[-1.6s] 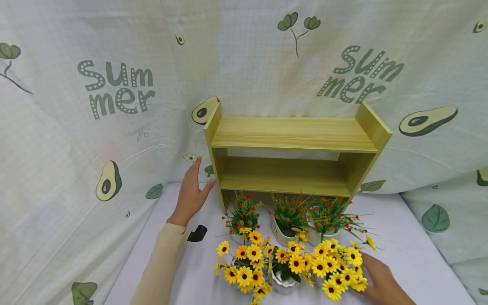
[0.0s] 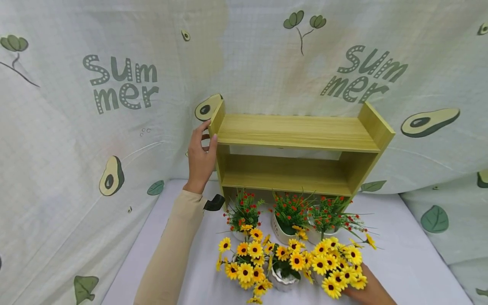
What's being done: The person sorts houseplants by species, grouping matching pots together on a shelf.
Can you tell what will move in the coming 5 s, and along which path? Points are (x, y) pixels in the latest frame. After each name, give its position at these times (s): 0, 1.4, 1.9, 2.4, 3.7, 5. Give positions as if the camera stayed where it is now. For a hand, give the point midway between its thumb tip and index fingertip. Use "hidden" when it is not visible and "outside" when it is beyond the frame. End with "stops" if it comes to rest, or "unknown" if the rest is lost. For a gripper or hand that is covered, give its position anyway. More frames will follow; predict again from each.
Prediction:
yellow sunflowers in white ribbed pot: (336, 265) (348, 270) (345, 257) (340, 238) (275, 153) (245, 102)
right hand: (342, 273) (355, 270) unknown

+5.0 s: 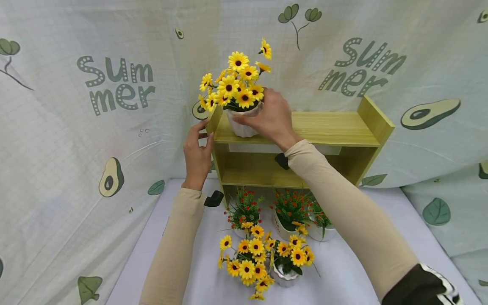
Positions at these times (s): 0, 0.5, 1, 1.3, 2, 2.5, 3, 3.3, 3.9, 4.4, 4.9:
right hand: (243, 105) (240, 105) (246, 106) (266, 125) (320, 201) (326, 245) (308, 266) (302, 269) (293, 267) stops

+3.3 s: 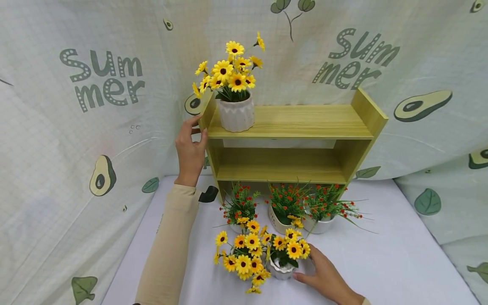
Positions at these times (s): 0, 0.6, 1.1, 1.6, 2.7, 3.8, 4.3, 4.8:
yellow sunflowers in white pot with twine: (284, 256) (284, 255) (285, 256) (285, 256) (312, 248) (331, 159) (313, 113) (296, 95)
right hand: (298, 263) (289, 262) (287, 261) (288, 261) (310, 253) (331, 164) (312, 115) (294, 95)

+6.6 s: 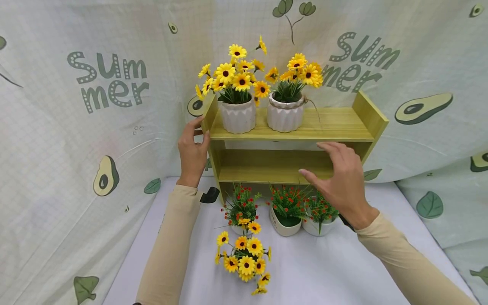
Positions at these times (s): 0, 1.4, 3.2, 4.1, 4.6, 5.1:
yellow-orange sunflowers in white pot with twine: (246, 255) (246, 255) hidden (265, 256) (288, 235) (332, 169)
right hand: (313, 157) (270, 261) unknown

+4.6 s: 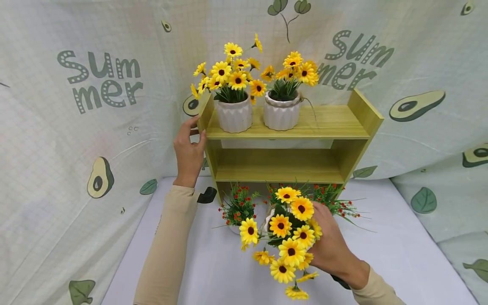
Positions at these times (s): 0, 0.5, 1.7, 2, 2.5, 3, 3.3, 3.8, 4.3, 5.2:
yellow-orange sunflowers in white pot with twine: (287, 234) (330, 168) (337, 91) (335, 91) (338, 90) stops
right hand: (292, 229) (339, 167) (341, 96) (341, 100) (346, 96) (359, 110) (370, 133) (368, 188) (356, 221) (345, 228)

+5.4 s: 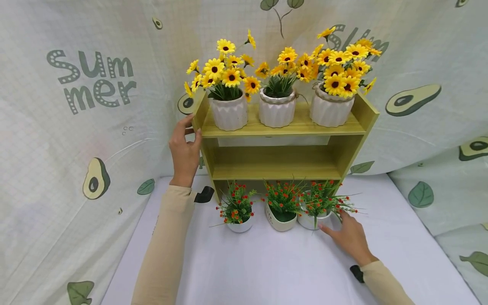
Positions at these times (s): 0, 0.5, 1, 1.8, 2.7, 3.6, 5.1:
red-flowered grassy plant in round white pot: (316, 206) (317, 205) (318, 205) (325, 209) (327, 185) (320, 161) (312, 154)
right hand: (334, 221) (327, 216) (322, 212) (329, 213) (336, 190) (327, 181) (318, 171)

